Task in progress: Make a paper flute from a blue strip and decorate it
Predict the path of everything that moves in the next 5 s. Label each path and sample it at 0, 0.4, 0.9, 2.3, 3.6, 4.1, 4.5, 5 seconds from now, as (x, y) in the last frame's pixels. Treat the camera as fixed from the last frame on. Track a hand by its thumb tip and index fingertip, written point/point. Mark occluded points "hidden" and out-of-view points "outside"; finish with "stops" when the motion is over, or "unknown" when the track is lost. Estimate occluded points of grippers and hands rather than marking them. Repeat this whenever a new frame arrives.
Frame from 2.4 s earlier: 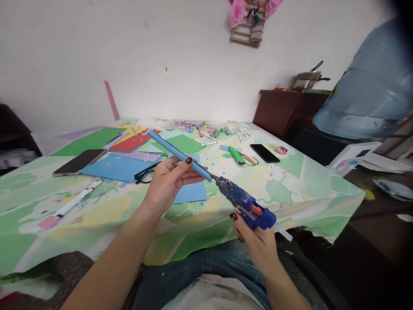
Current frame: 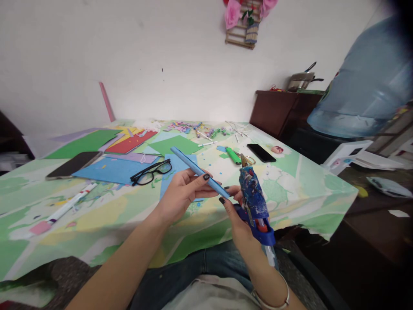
blue paper tube flute: (200, 173) (200, 174) (191, 171) (186, 171) (183, 170) (184, 170) (192, 172) (202, 179)
blue hot glue gun: (255, 201) (255, 201) (254, 209) (241, 213) (246, 212) (255, 213) (269, 211) (256, 203)
left hand: (212, 175)/(212, 176) (206, 172)/(206, 169) (194, 168)/(187, 165) (193, 166)/(187, 165) (194, 167)/(187, 165) (194, 166)/(186, 164) (197, 167)/(191, 165) (204, 173)/(199, 171)
right hand: (225, 198)/(228, 194) (228, 198)/(230, 193) (231, 210)/(236, 212) (224, 219)/(237, 229) (231, 215)/(239, 222) (238, 215)/(241, 216) (243, 206)/(247, 206) (227, 205)/(231, 190)

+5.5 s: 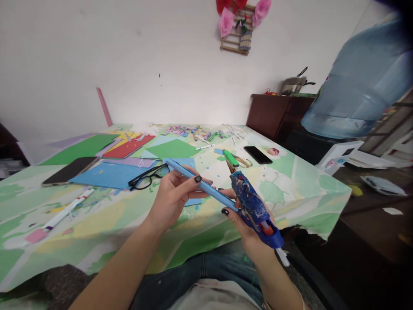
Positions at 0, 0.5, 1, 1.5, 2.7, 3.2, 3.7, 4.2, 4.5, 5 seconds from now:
blue paper tube flute: (201, 183) (200, 182) (200, 182) (202, 184) (189, 177) (194, 177) (195, 178) (196, 178) (194, 177) (197, 180)
blue hot glue gun: (254, 208) (259, 208) (260, 212) (250, 215) (235, 216) (235, 216) (235, 216) (234, 216) (234, 216) (263, 181)
left hand: (201, 178)/(198, 176) (198, 176)/(196, 174) (197, 176)/(196, 173) (201, 176)/(199, 173) (205, 183)/(198, 176) (206, 185)/(205, 174) (206, 187)/(206, 175) (205, 187)/(206, 175) (205, 185)/(204, 173) (199, 174)/(199, 165)
right hand: (225, 208)/(227, 195) (226, 208)/(230, 197) (229, 207)/(232, 200) (226, 210)/(228, 199) (225, 218)/(234, 223) (224, 217)/(234, 222) (224, 216)/(235, 222) (223, 216)/(234, 222) (225, 217)/(235, 223) (253, 186)/(262, 187)

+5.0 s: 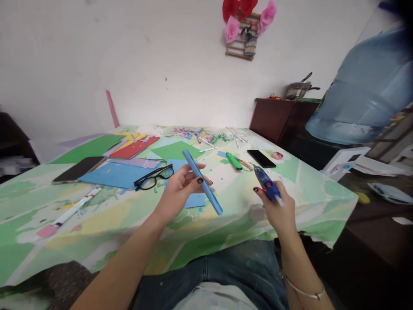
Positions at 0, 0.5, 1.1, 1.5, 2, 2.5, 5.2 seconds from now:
blue paper tube flute: (203, 182) (201, 185) (219, 191) (225, 197) (225, 198) (226, 198) (197, 176)
left hand: (205, 176)/(204, 168) (209, 177)/(212, 175) (220, 192)/(224, 191) (226, 197)/(225, 203) (227, 198)/(225, 204) (225, 200)/(225, 205) (200, 173)/(199, 170)
right hand: (257, 189)/(265, 191) (267, 190)/(271, 184) (228, 192)/(222, 183) (229, 195)/(225, 187) (230, 195)/(226, 189) (231, 196)/(229, 189) (246, 195)/(244, 191)

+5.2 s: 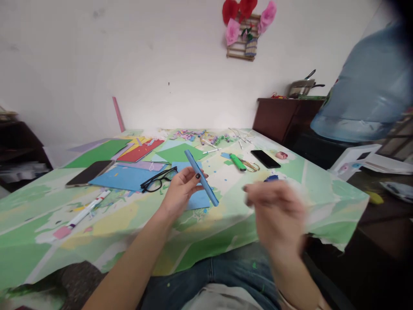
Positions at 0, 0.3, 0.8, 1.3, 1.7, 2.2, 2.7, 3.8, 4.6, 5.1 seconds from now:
blue paper tube flute: (201, 177) (204, 161) stops
left hand: (204, 174)/(202, 172) (211, 163)/(205, 159) (211, 163)/(206, 161) (206, 160)/(207, 160) (208, 157)/(207, 154) (208, 158)/(207, 154) (208, 157)/(208, 155) (212, 150)/(216, 151) (210, 160)/(213, 154) (211, 157)/(213, 156)
right hand: (250, 195)/(248, 192) (205, 183)/(206, 175) (204, 172)/(204, 171) (204, 176)/(204, 173) stops

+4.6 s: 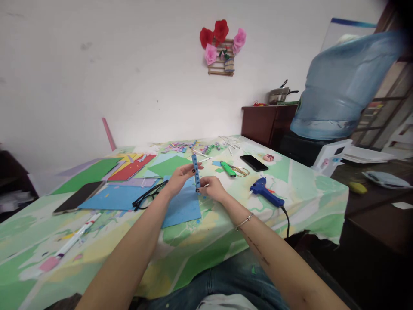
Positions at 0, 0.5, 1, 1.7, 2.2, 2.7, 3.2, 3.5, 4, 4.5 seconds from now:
blue paper tube flute: (196, 173) (196, 173) (197, 172) (195, 171) (191, 170) (191, 169) (198, 168) (200, 166) (205, 161) (203, 176)
left hand: (198, 171)/(202, 165) (199, 168)/(202, 166) (200, 178)/(204, 173) (201, 184)/(201, 180) (200, 185)/(200, 182) (198, 176)/(200, 178) (201, 178)/(201, 175) (189, 169)/(191, 172) (191, 169)/(191, 171) (193, 170)/(193, 171)

